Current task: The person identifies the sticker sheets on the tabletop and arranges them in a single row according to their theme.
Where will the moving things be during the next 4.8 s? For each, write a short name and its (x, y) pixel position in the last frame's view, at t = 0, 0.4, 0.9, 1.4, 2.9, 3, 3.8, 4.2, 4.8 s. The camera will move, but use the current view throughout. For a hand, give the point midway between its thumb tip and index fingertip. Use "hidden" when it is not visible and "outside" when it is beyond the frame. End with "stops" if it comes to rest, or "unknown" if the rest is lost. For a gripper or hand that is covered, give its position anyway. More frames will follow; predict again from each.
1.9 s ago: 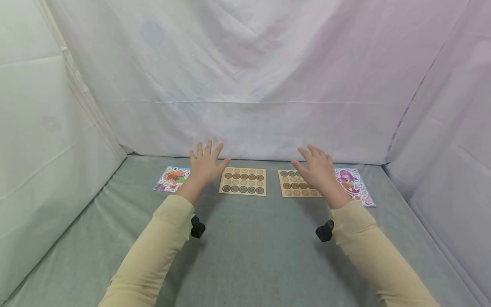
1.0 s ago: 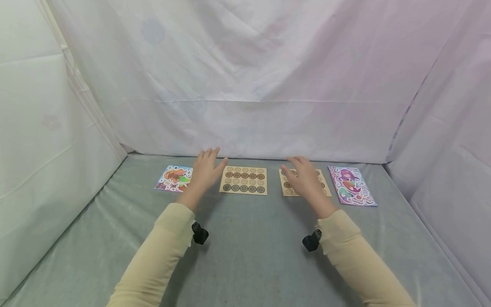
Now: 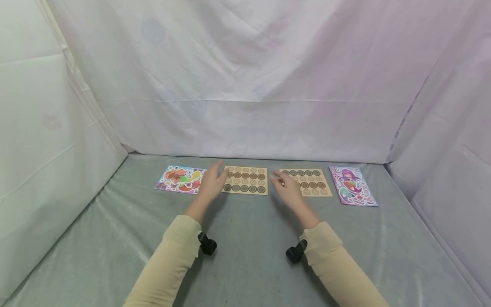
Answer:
tan sheet of round stickers: (245, 180) (245, 180) (245, 180) (245, 180) (244, 177) (245, 177) (242, 178) (239, 189) (234, 209)
left hand: (225, 164) (224, 167) (223, 169) (223, 171) (219, 173) (219, 173) (220, 173) (216, 179) (214, 191)
right hand: (274, 175) (270, 177) (268, 179) (266, 179) (271, 180) (272, 180) (267, 183) (262, 191) (256, 206)

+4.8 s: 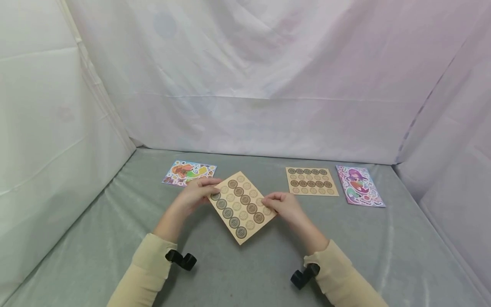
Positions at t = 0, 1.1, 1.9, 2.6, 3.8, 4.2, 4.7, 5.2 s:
tan sheet of round stickers: (241, 206) (231, 202) (223, 214) (213, 219) (202, 224) (199, 224) stops
left hand: (221, 187) (208, 196) (203, 203) (194, 204) (186, 211) (182, 213) stops
right hand: (262, 203) (251, 209) (242, 216) (232, 216) (221, 221) (218, 222) stops

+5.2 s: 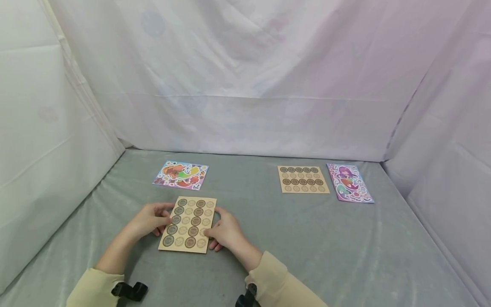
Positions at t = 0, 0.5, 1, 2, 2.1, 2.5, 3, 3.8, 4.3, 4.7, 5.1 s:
left hand: (172, 214) (173, 215) (172, 215) (173, 215) (173, 214) (173, 209) (178, 202) (191, 183) (206, 178) (216, 175) (228, 175)
right hand: (209, 221) (208, 221) (207, 222) (205, 223) (206, 223) (207, 221) (208, 218) (228, 201) (246, 192) (261, 187) (277, 183)

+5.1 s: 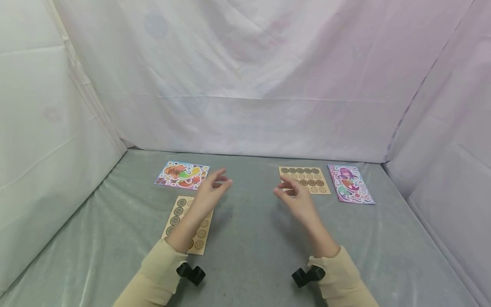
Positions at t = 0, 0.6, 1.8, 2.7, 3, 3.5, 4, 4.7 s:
left hand: (229, 176) (247, 174) (274, 173) (287, 177) (287, 176) (285, 177) (282, 178) (280, 182)
right hand: (278, 184) (305, 176) (331, 176) (328, 180) (327, 180) (327, 179) (333, 181) (334, 186)

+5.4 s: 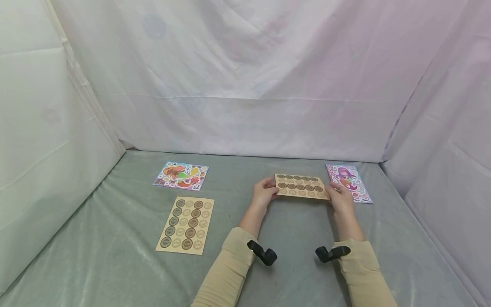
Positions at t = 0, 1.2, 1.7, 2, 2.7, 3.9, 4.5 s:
tan sheet of round stickers: (302, 186) (296, 181) (295, 179) (294, 180) (288, 181) (275, 194) (273, 192)
left hand: (278, 184) (274, 176) (273, 174) (270, 174) (263, 174) (250, 186) (244, 184)
right hand: (331, 186) (326, 185) (325, 183) (323, 181) (314, 181) (301, 193) (299, 194)

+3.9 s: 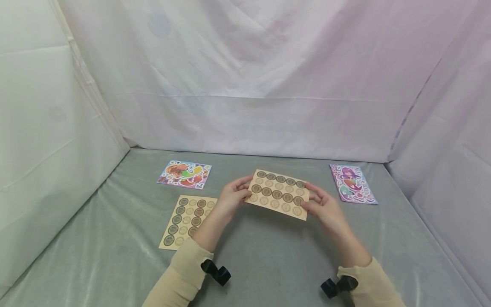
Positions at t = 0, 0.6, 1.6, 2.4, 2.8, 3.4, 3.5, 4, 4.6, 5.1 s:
tan sheet of round stickers: (278, 194) (275, 192) (264, 199) (260, 227) (253, 225) (249, 218) (249, 218) (242, 222) (237, 226) (237, 227)
left hand: (253, 186) (246, 184) (241, 193) (239, 208) (230, 203) (222, 208) (222, 209) (222, 213) stops
right hand: (304, 194) (302, 194) (297, 197) (280, 213) (274, 215) (271, 210) (270, 210) (264, 214) (259, 221) (258, 223)

